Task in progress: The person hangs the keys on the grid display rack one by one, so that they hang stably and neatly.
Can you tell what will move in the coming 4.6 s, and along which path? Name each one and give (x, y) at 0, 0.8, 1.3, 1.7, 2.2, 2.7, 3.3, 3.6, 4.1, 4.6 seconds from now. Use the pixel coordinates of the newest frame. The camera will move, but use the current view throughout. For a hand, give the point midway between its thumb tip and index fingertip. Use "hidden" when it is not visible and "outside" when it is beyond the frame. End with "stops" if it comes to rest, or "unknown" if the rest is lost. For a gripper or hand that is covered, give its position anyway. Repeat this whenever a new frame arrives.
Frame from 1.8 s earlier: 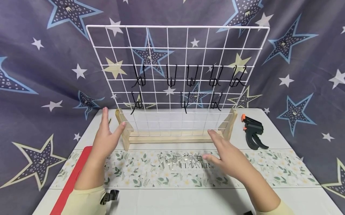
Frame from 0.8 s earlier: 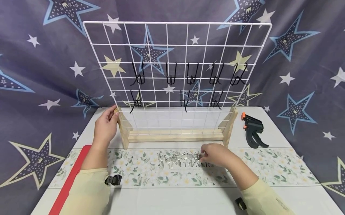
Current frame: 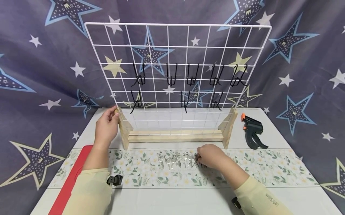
silver key with ring: (198, 158) (203, 148) (210, 135) (218, 124) (220, 118) (218, 116) (216, 112) (215, 110) stops
right hand: (196, 158) (202, 146) (210, 129) (217, 118) (220, 112) (217, 110) (215, 107) (215, 105) (214, 105) (215, 113)

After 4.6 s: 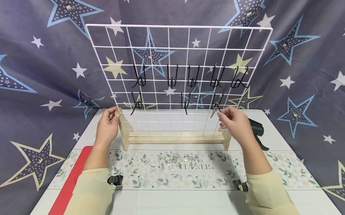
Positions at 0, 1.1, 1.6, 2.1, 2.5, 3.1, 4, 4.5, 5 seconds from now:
silver key with ring: (196, 161) (196, 161) (196, 161) (196, 159) (196, 158) (194, 151) (189, 135) (188, 129) (186, 123)
right hand: (215, 114) (196, 147) (194, 154) (195, 155) (196, 153) (193, 146) (190, 130) (189, 123) (187, 117)

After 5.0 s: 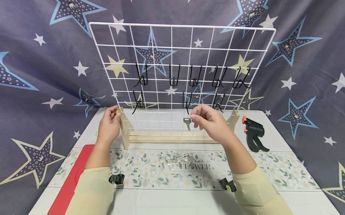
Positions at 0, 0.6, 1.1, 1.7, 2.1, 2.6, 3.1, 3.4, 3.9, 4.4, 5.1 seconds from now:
silver key with ring: (188, 122) (186, 120) (186, 115) (186, 110) stops
right hand: (188, 116) (187, 113) (186, 109) (186, 104) (186, 103) (188, 111) (187, 131) (187, 144) (188, 154) stops

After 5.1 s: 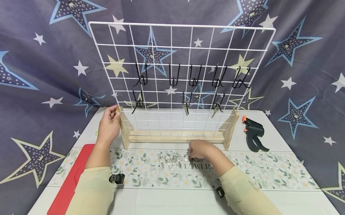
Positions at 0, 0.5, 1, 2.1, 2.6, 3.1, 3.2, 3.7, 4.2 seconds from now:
silver key with ring: (190, 159) (189, 155) (180, 149) (161, 138) (152, 133) (143, 127) (141, 126) (134, 121) (135, 118)
right hand: (188, 155) (188, 150) (180, 144) (161, 134) (150, 127) (141, 122) (139, 121) (132, 115) (133, 112)

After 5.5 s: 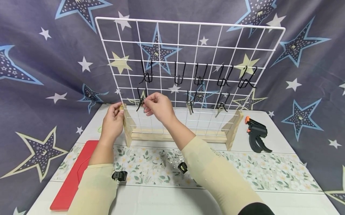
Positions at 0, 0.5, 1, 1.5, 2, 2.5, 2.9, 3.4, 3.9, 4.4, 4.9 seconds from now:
silver key with ring: (188, 157) (188, 157) (188, 157) (188, 157) (188, 157) (188, 157) (189, 155) (188, 151) (194, 143) (206, 138) (229, 124)
right hand: (142, 101) (146, 107) (161, 122) (179, 138) (186, 147) (186, 151) (186, 152) (187, 146) (192, 140) (206, 132) (229, 118)

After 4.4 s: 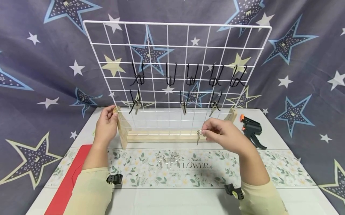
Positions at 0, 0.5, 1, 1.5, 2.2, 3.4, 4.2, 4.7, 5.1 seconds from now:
silver key with ring: (198, 137) (220, 123) (240, 105) (244, 96) (239, 94) (235, 88) stops
right hand: (199, 132) (222, 117) (242, 99) (246, 88) (241, 85) (238, 86) (212, 115) (183, 137) (175, 146)

